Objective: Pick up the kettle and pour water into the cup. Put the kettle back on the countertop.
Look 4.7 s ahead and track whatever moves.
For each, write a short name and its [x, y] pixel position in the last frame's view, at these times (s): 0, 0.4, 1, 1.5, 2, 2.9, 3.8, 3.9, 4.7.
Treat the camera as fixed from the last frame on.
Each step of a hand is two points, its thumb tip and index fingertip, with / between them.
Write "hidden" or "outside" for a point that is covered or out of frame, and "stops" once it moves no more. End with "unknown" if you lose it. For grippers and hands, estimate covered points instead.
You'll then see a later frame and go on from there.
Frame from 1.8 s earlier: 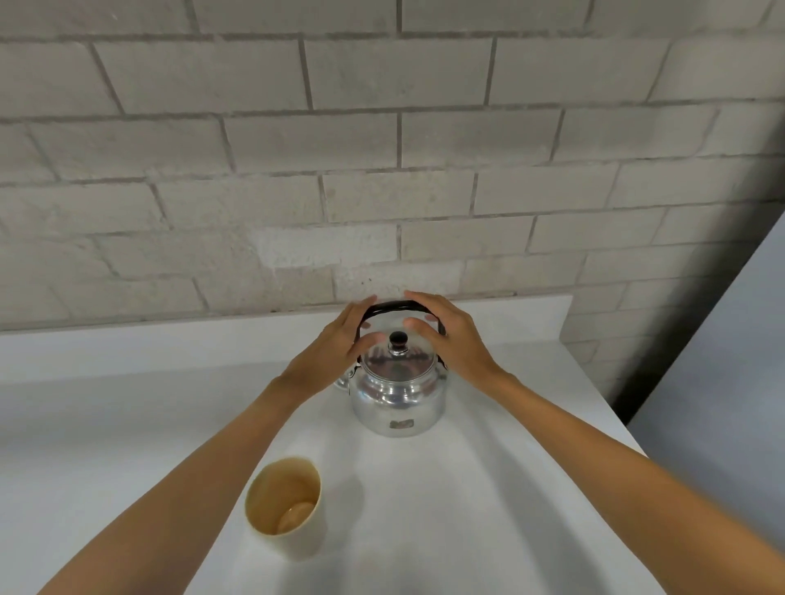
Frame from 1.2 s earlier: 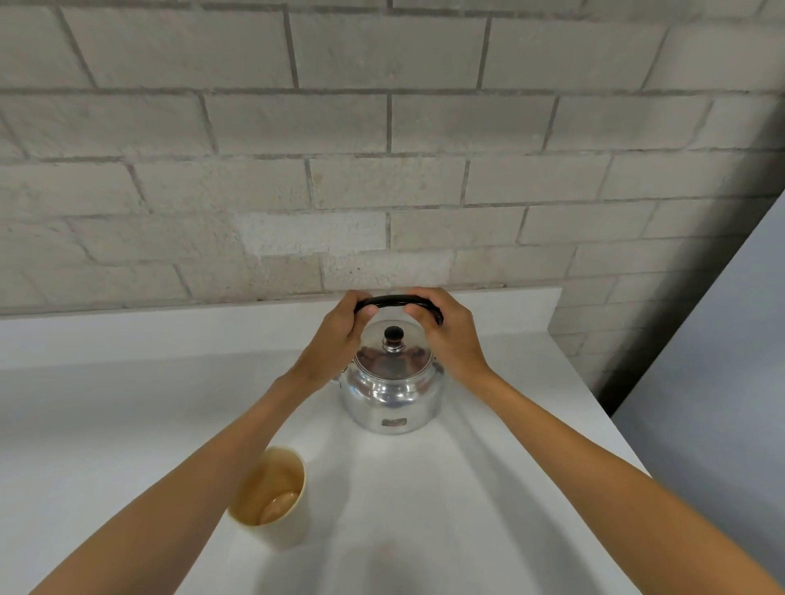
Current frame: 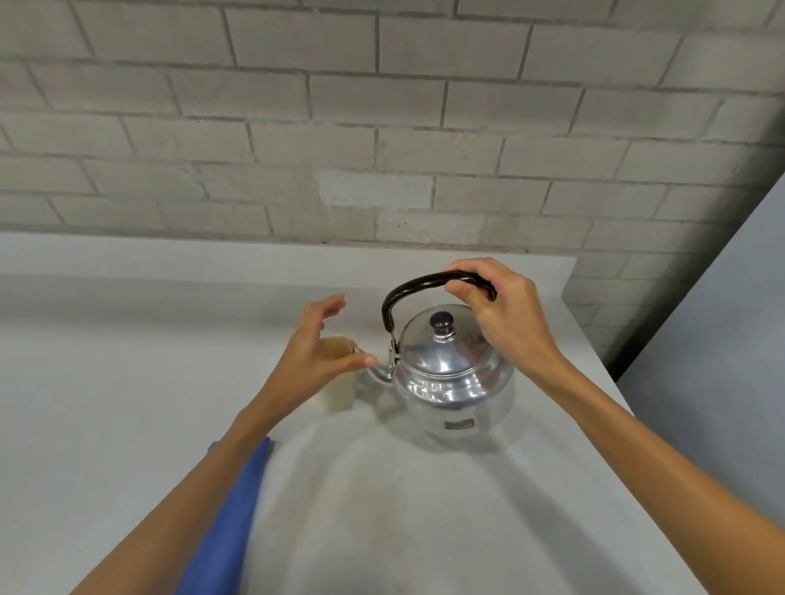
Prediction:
silver kettle with black handle: [451, 374] [443, 374] [455, 361] [465, 356] [471, 347] [474, 340] [469, 344] [465, 347] [430, 356]
left hand: [377, 358]/[348, 295] [347, 394]/[310, 327] [344, 393]/[326, 345] [346, 394]/[329, 346] [346, 394]/[329, 346] [346, 395]/[329, 347] [346, 395]/[329, 346] [346, 395]/[329, 347] [374, 267]/[376, 251]
right hand: [449, 281]/[442, 271] [428, 288]/[421, 275] [426, 273]/[418, 258] [432, 270]/[423, 257] [433, 264]/[423, 255] [431, 255]/[420, 247] [436, 255]/[424, 247] [441, 256]/[429, 243] [452, 277]/[446, 264]

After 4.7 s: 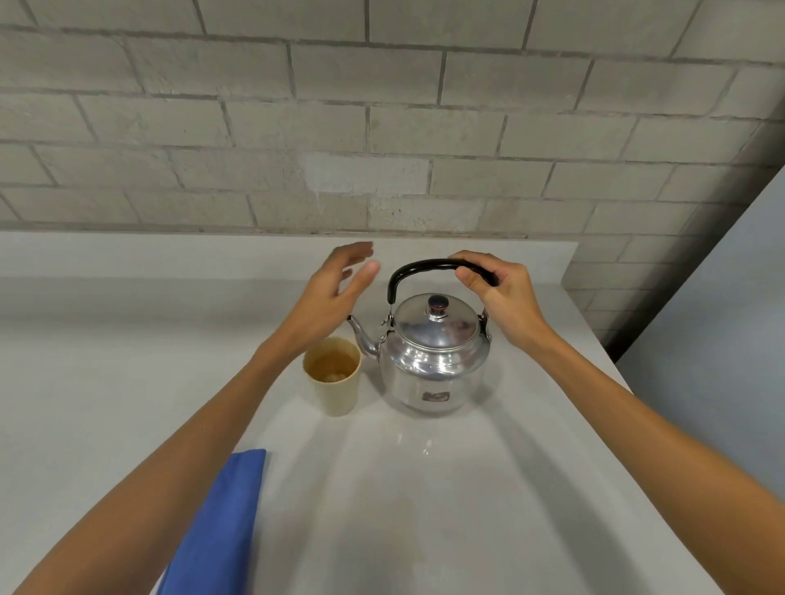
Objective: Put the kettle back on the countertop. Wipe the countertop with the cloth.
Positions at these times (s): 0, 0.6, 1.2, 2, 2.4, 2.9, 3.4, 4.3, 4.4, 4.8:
silver kettle with black handle: [435, 356] [424, 328] [419, 307] stops
folded blue cloth: [221, 534] [221, 534] [221, 534] [221, 534] [221, 534] [221, 534] [235, 510] [348, 518] [345, 521] [343, 522]
left hand: [374, 263]/[374, 245] [422, 247]/[416, 267] [415, 234]/[408, 251] [411, 284]/[414, 266] [392, 383]/[397, 371] [289, 505]/[289, 486] [213, 585]/[164, 545] [331, 590]/[303, 584] [326, 572]/[300, 583] [262, 513]/[273, 480]
right hand: [457, 271]/[451, 257] [446, 260]/[440, 249] [438, 243]/[435, 240] [451, 275]/[440, 265] [440, 370]/[429, 367] [338, 475]/[331, 457] [251, 476]/[262, 441] [368, 465]/[367, 441] [371, 475]/[363, 442] [303, 509]/[320, 459]

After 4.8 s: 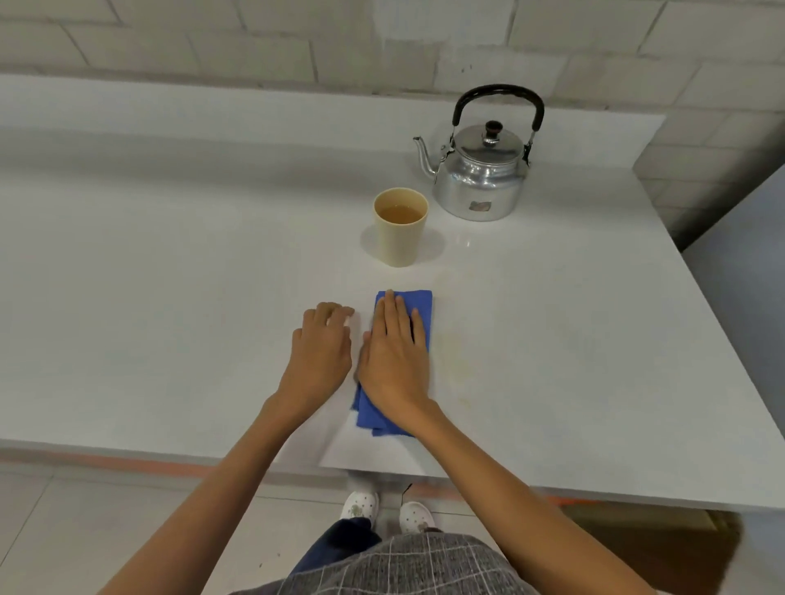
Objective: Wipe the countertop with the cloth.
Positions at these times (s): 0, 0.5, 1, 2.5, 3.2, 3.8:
folded blue cloth: [395, 362] [492, 392] [431, 339] [462, 392] [422, 335] [322, 341]
left hand: [340, 327]/[346, 307] [371, 344]/[360, 309] [369, 345]/[359, 312] [369, 345]/[359, 313] [355, 340]/[352, 314] [277, 330]/[285, 303]
right hand: [373, 329]/[387, 293] [464, 356]/[473, 317] [405, 313]/[411, 277] [438, 363]/[435, 324] [402, 305]/[414, 270] [329, 298]/[317, 276]

